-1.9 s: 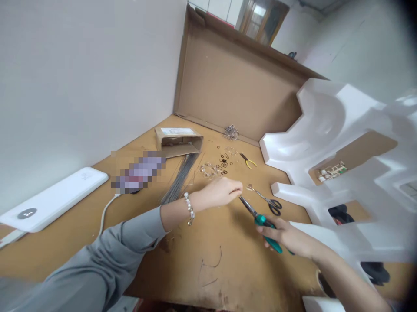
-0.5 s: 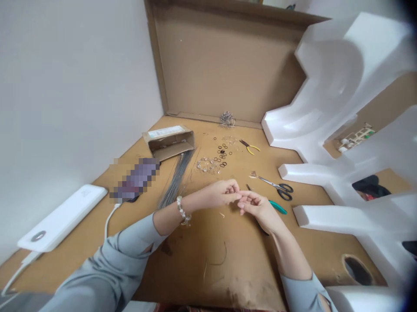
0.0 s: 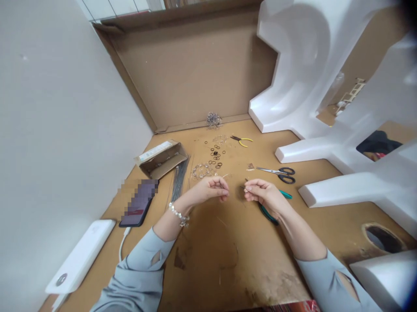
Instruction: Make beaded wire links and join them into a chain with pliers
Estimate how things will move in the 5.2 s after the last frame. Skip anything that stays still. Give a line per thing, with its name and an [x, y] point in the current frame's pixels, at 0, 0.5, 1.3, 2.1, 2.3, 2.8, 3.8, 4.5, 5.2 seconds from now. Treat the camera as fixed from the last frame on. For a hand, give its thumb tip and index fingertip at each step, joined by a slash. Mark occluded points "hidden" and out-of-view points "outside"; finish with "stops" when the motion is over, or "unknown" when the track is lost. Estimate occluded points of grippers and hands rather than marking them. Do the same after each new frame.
teal-handled needle-nose pliers: [267, 198] [267, 198] [267, 198] [267, 198] [267, 198] [267, 198] [257, 190] [245, 204] [245, 205]
thin wire link chain: [229, 178] [238, 194] [239, 193] [239, 186] [239, 190] [240, 200] [224, 183] [215, 186] [215, 187]
left hand: [230, 193]/[227, 191] [237, 193]/[232, 193] [228, 182]/[228, 185] [233, 186]/[233, 190] [239, 191]/[236, 195] [245, 204]/[242, 206] [223, 181]/[223, 184] [221, 177]/[218, 180] [221, 177]/[219, 180]
right hand: [246, 188]/[246, 186] [241, 192]/[243, 192] [247, 189]/[248, 188] [249, 183]/[252, 193] [245, 187]/[247, 196] [238, 193]/[241, 199] [262, 205]/[262, 188] [251, 218]/[242, 203] [251, 218]/[241, 206]

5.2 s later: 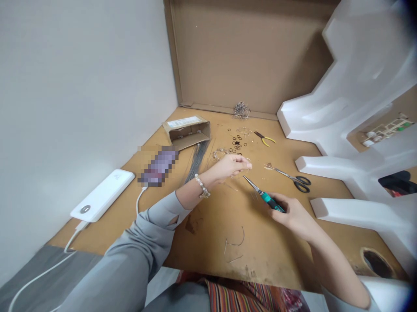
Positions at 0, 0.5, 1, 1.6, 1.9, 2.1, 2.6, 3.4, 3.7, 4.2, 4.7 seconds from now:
teal-handled needle-nose pliers: [267, 198] [267, 198] [266, 198] [266, 199] [266, 199] [265, 199] [268, 201] [273, 203] [272, 202] [277, 195] [282, 195]
thin wire link chain: [244, 173] [247, 172] [245, 174] [244, 174] [244, 175] [243, 175] [244, 174] [249, 175] [248, 176] [250, 166] [266, 183]
left hand: [253, 166]/[249, 168] [253, 164]/[249, 168] [251, 162]/[246, 166] [252, 163]/[247, 167] [251, 163]/[247, 168] [252, 163]/[246, 168] [252, 162]/[249, 168] [259, 165]/[256, 170] [259, 164]/[255, 169] [253, 157]/[252, 163] [259, 165]/[256, 168]
right hand: [271, 211]/[260, 198] [269, 212]/[261, 195] [267, 212]/[260, 195] [266, 212]/[258, 195] [266, 212]/[258, 195] [267, 212]/[258, 196] [271, 214]/[262, 198] [278, 218]/[266, 199] [278, 217]/[266, 201] [277, 206]/[279, 193] [278, 191]/[274, 186]

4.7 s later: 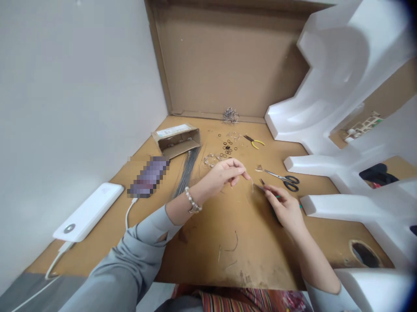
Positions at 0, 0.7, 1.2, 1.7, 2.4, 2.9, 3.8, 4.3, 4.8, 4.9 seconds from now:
thin wire link chain: [252, 185] [250, 181] [248, 188] [249, 185] [251, 184] [251, 184] [249, 182] [252, 190] [255, 175] [256, 174]
left hand: [244, 169]/[242, 172] [247, 178]/[245, 180] [244, 183]/[243, 190] [245, 184]/[245, 190] [248, 186]/[252, 186] [249, 187]/[252, 187] [245, 182]/[246, 184] [245, 171]/[243, 174] [234, 162]/[231, 165] [234, 162]/[232, 164]
right hand: [266, 192]/[263, 187] [256, 183]/[249, 187] [252, 185]/[247, 193] [251, 185]/[245, 190] [252, 183]/[247, 184] [253, 183]/[249, 186] [254, 184]/[248, 185] [262, 179]/[258, 181] [281, 176]/[282, 176] [283, 176]/[284, 177]

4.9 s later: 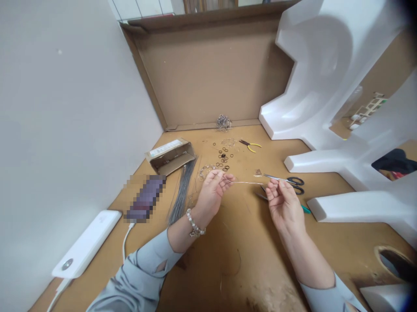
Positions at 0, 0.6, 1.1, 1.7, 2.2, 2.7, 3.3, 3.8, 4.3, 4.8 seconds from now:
teal-handled needle-nose pliers: [304, 209] [304, 209] [273, 202] [261, 209] [254, 208] [252, 215] [258, 216] [257, 219] [260, 225] [256, 216]
thin wire link chain: [249, 183] [239, 183] [238, 202] [232, 199] [230, 195] [230, 184] [210, 231] [224, 236] [203, 241] [221, 220]
left hand: [223, 173]/[223, 176] [226, 173]/[224, 176] [227, 181]/[228, 184] [226, 183]/[230, 185] [227, 187]/[231, 187] [226, 179]/[229, 181] [226, 179]/[230, 182] [234, 190]/[234, 192] [232, 185]/[233, 186] [228, 184]/[230, 188]
right hand: [278, 181]/[281, 182] [279, 180]/[283, 176] [275, 217]/[284, 199] [262, 216]/[262, 207] [253, 215]/[254, 204] [255, 220]/[251, 217] [261, 222]/[256, 218] [263, 225]/[255, 222] [271, 229]/[253, 227] [257, 224]/[256, 219]

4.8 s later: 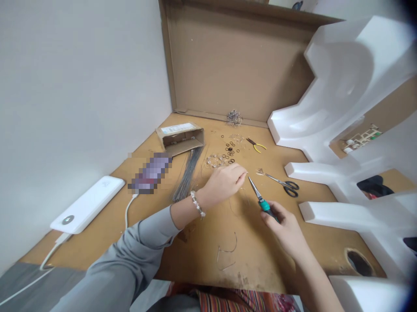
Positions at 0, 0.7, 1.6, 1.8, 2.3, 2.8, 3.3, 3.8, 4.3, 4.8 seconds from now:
teal-handled needle-nose pliers: [264, 205] [264, 203] [277, 214] [274, 207] [270, 206] [270, 206] [268, 209] [268, 208] [268, 210] [274, 219]
thin wire link chain: [232, 204] [247, 174] [242, 171] [250, 174] [250, 175] [250, 175] [230, 212] [232, 209] [232, 215] [236, 219]
right hand: [262, 213]/[260, 209] [262, 211]/[260, 205] [275, 223]/[267, 213] [272, 216]/[267, 209] [268, 213]/[264, 211] [269, 214]/[264, 210] [270, 217]/[257, 211] [266, 214]/[257, 211] [265, 216]/[261, 217] [292, 224]/[273, 228]

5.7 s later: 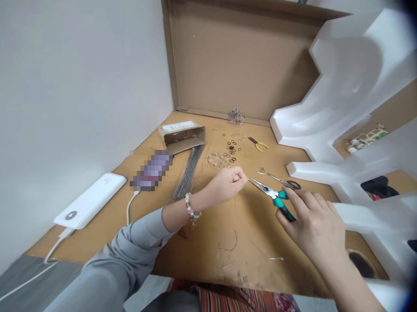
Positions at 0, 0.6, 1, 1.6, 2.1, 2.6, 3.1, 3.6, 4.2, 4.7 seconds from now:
teal-handled needle-nose pliers: [278, 198] [278, 199] [276, 206] [268, 210] [272, 207] [270, 205] [277, 204] [250, 203] [269, 195] [269, 195]
thin wire link chain: [248, 180] [249, 181] [249, 200] [248, 207] [254, 180] [252, 177] [231, 187] [248, 178] [254, 185] [253, 183]
left hand: [247, 181]/[243, 185] [247, 182]/[243, 186] [247, 183]/[244, 188] [248, 183]/[245, 188] [254, 183]/[251, 185] [255, 184]/[250, 184] [255, 187]/[253, 190] [251, 178]/[248, 182] [254, 176]/[250, 179] [255, 177]/[250, 180]
right hand: [281, 205]/[285, 190] [280, 207]/[284, 194] [278, 215]/[273, 204] [266, 217]/[258, 211] [267, 215]/[262, 205] [271, 214]/[265, 204] [273, 212]/[267, 206] [252, 208]/[252, 198] [247, 193]/[242, 188] [259, 183]/[253, 195]

